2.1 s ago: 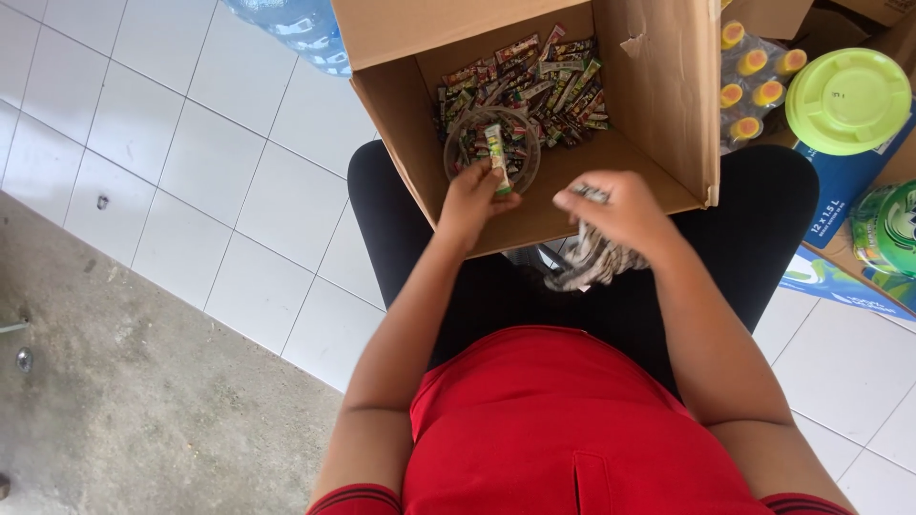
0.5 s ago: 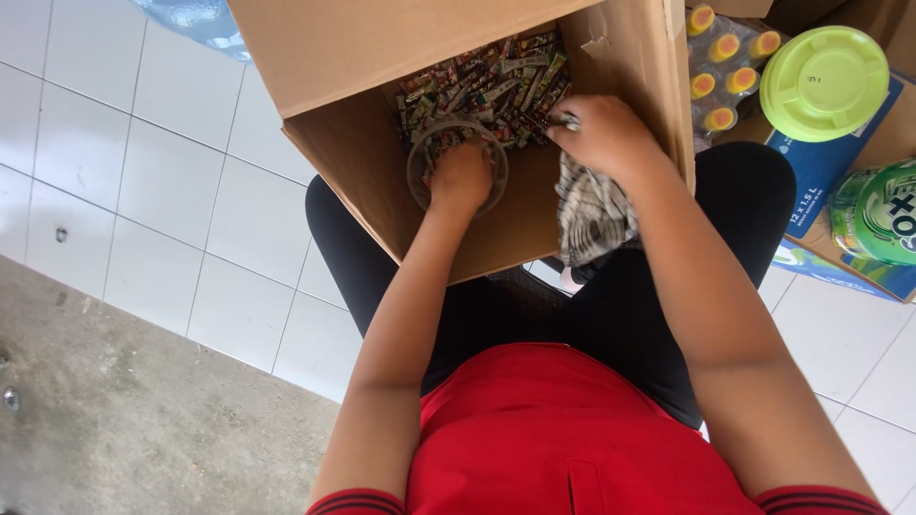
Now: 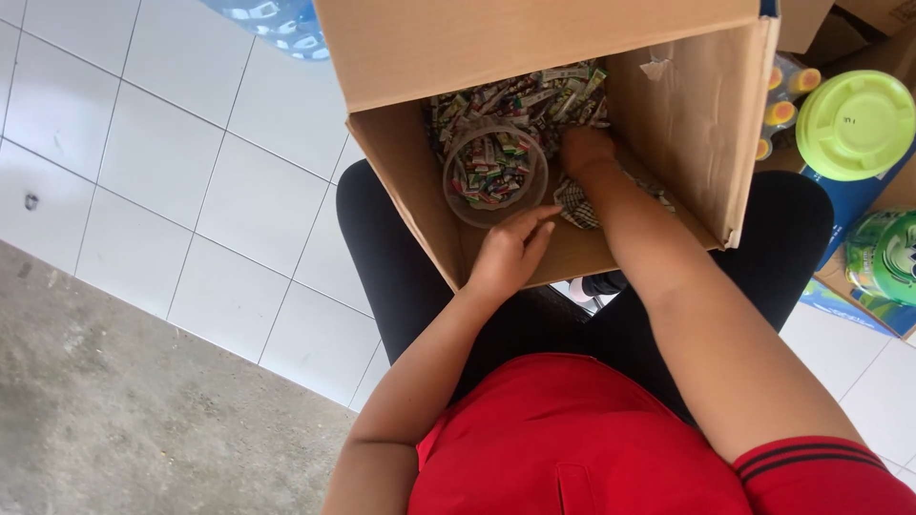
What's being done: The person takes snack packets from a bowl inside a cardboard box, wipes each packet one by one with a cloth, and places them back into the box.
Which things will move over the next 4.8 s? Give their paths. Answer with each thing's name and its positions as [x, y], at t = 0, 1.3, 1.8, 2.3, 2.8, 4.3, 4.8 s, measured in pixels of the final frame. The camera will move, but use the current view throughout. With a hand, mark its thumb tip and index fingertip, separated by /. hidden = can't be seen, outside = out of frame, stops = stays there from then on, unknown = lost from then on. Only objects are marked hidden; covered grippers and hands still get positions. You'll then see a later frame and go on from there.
checkered cloth: [578, 203] [606, 334] [639, 287] [650, 280] [668, 250] [610, 312] [599, 339]
pink and brown snack packet: hidden hidden hidden hidden hidden [576, 240] [535, 288]
left hand: [548, 226]/[553, 205] [536, 274]/[544, 257] [491, 195]/[497, 181] [491, 150]/[495, 146] [513, 161]/[509, 132] [559, 227]/[570, 205] [526, 282]/[532, 271]
right hand: [570, 148]/[571, 146] [542, 311]/[551, 292] [621, 223]/[615, 217] [627, 218]/[618, 212] [647, 179]/[637, 171] [586, 249]/[596, 222] [542, 307]/[538, 294]

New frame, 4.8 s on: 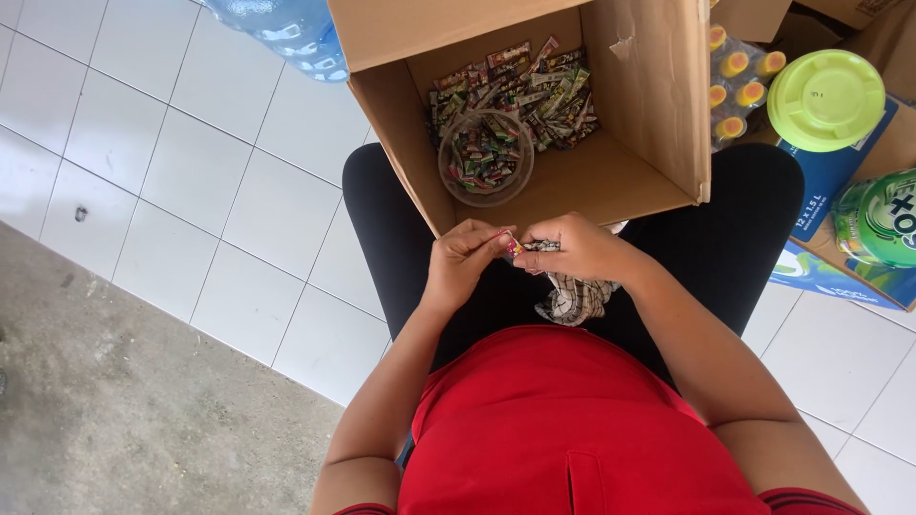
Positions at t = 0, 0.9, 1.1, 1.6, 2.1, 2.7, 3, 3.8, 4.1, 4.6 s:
checkered cloth: [577, 292] [620, 254] [625, 248] [632, 246] [636, 248] [645, 219] [580, 191] [626, 249] [570, 220] [562, 255]
blue-tipped brown snack packet: hidden hidden hidden hidden hidden hidden hidden [560, 187] [546, 210] [526, 223]
left hand: [505, 240]/[511, 232] [484, 166]/[486, 167] [478, 160]/[478, 151] [486, 165]/[485, 147] [487, 155]/[490, 141] [516, 146]/[516, 122] [527, 188]/[534, 167] [536, 185]/[553, 169] [558, 215]/[569, 206] [509, 220]/[526, 213]
right hand: [519, 261]/[518, 254] [580, 204]/[577, 201] [584, 201]/[582, 197] [587, 201]/[584, 194] [590, 202]/[588, 197] [616, 151]/[615, 139] [565, 138]/[567, 138] [579, 184]/[570, 181] [541, 181]/[565, 154] [553, 196]/[559, 208]

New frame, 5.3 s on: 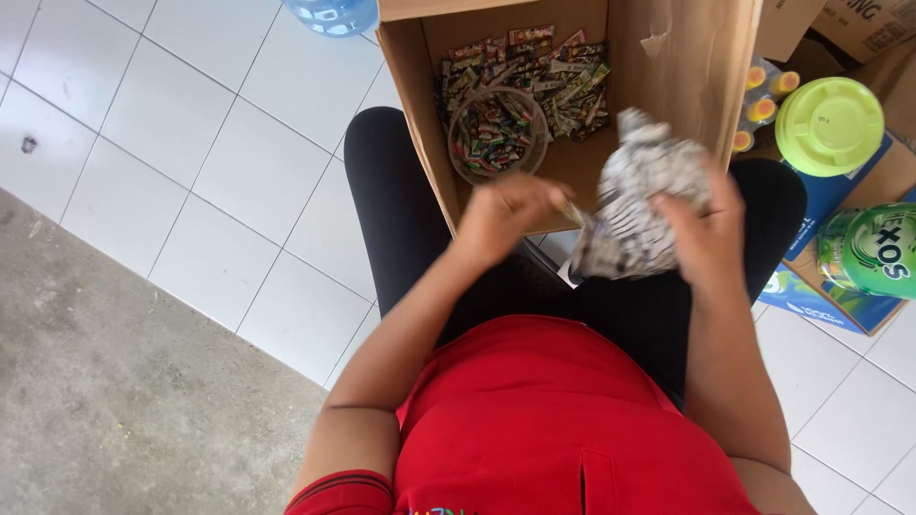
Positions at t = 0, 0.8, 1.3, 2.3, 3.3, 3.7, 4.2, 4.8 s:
checkered cloth: [644, 200] [658, 188] [651, 205] [653, 155] [596, 185] [614, 275] [619, 254] [677, 214]
blue-tipped brown snack packet: hidden hidden hidden hidden hidden [563, 211] [557, 167] hidden
left hand: [554, 202]/[562, 197] [501, 122]/[501, 130] [513, 134]/[506, 95] [571, 162]/[575, 144] [562, 190]/[578, 191] [563, 201]/[589, 193] [562, 186]/[562, 168] [516, 118]/[511, 114]
right hand: [652, 201]/[673, 156] [652, 173]/[676, 142] [636, 155]/[620, 113] [601, 136]/[600, 138] [588, 199]/[595, 157] [581, 249]/[586, 217] [582, 214]/[588, 208] [670, 156]/[663, 158]

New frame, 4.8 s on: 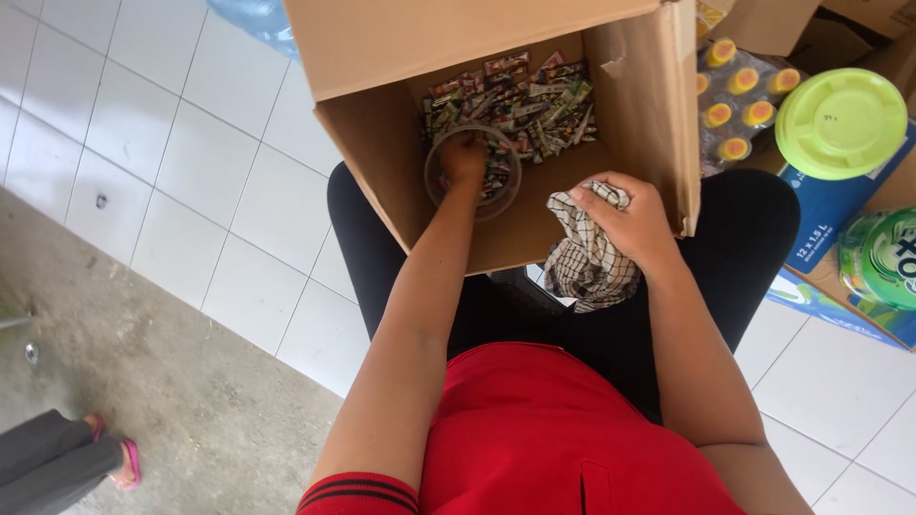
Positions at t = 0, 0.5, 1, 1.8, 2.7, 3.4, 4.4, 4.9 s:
checkered cloth: [591, 250] [606, 236] [577, 188] [563, 287] [525, 302] [578, 264] [550, 210] [570, 212]
blue-tipped brown snack packet: hidden hidden hidden [504, 210] [470, 228] hidden hidden hidden
left hand: [477, 140]/[474, 135] [492, 137]/[496, 142] [491, 206]/[498, 181] [494, 210]/[501, 198] [478, 243]/[467, 207] [466, 164]/[465, 163] [480, 238]/[482, 214] [489, 244]/[493, 219]
right hand: [576, 194]/[576, 193] [591, 176]/[594, 177] [560, 137]/[559, 114] [523, 231]/[539, 201] [487, 274]/[499, 257] [559, 219]/[565, 214] [533, 153]/[544, 143] [547, 162]/[563, 156]

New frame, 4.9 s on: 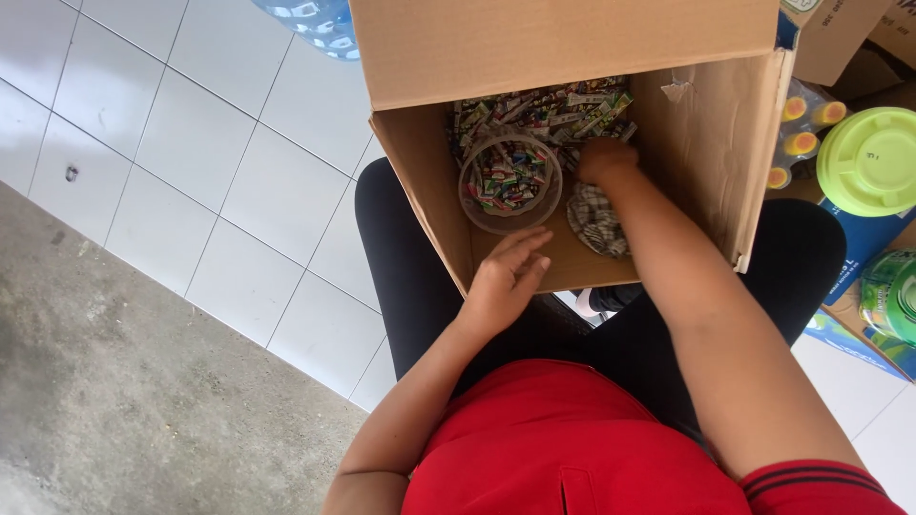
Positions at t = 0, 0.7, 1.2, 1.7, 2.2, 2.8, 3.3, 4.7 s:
checkered cloth: [597, 219] [600, 290] [594, 317] [581, 306] [619, 294] [637, 285] [620, 226] [552, 257]
blue-tipped brown snack packet: hidden [552, 254] [530, 265] [552, 247] hidden hidden hidden hidden
left hand: [545, 262]/[549, 233] [540, 241]/[556, 216] [505, 261]/[523, 232] [542, 249]/[518, 207] [506, 226]/[520, 216] [479, 174]/[473, 153] [526, 209]/[493, 173] [486, 228]/[504, 205]
right hand: [578, 167]/[594, 160] [587, 263]/[601, 238] [561, 283]/[559, 259] [560, 262]/[573, 253] [596, 244]/[595, 239] [613, 237]/[613, 230] [592, 158]/[597, 140] [540, 237]/[545, 227]

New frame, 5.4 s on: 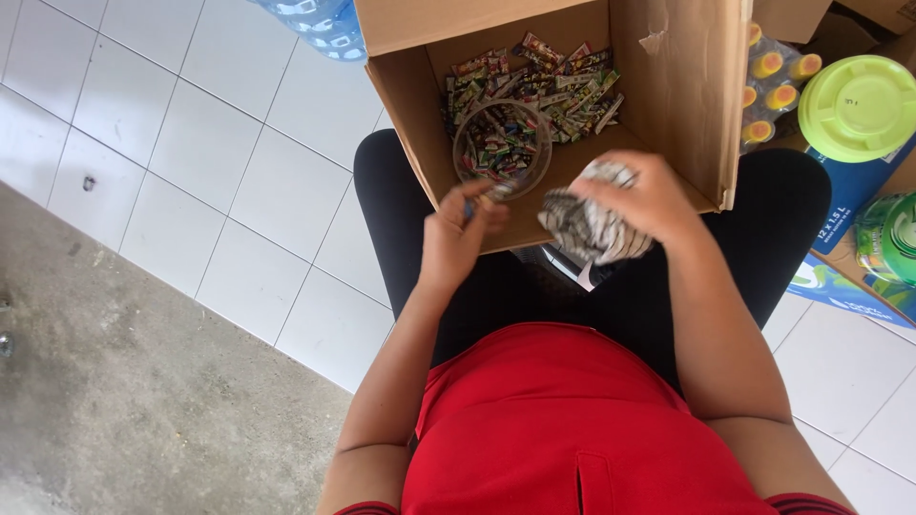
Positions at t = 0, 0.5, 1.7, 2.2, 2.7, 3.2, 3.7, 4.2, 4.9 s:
checkered cloth: [597, 219] [654, 189] [614, 160] [624, 173] [671, 183] [603, 263] [615, 237] [642, 220] [647, 220]
green and white snack packet: hidden hidden hidden [582, 140] [550, 182] [538, 223] [521, 207] hidden hidden
left hand: [495, 206]/[501, 192] [501, 134]/[500, 118] [541, 223]/[554, 215] [525, 184]/[531, 164] [545, 184]/[564, 174] [512, 213]/[533, 198] [518, 233]/[520, 205] [486, 155]/[492, 155] [475, 150]/[476, 155]
right hand: [579, 188]/[587, 175] [648, 145]/[648, 144] [560, 145]/[568, 147] [601, 173]/[608, 142] [566, 183]/[574, 152] [565, 247]/[558, 218] [602, 194]/[600, 184] [640, 164]/[634, 161] [639, 170]/[630, 168]

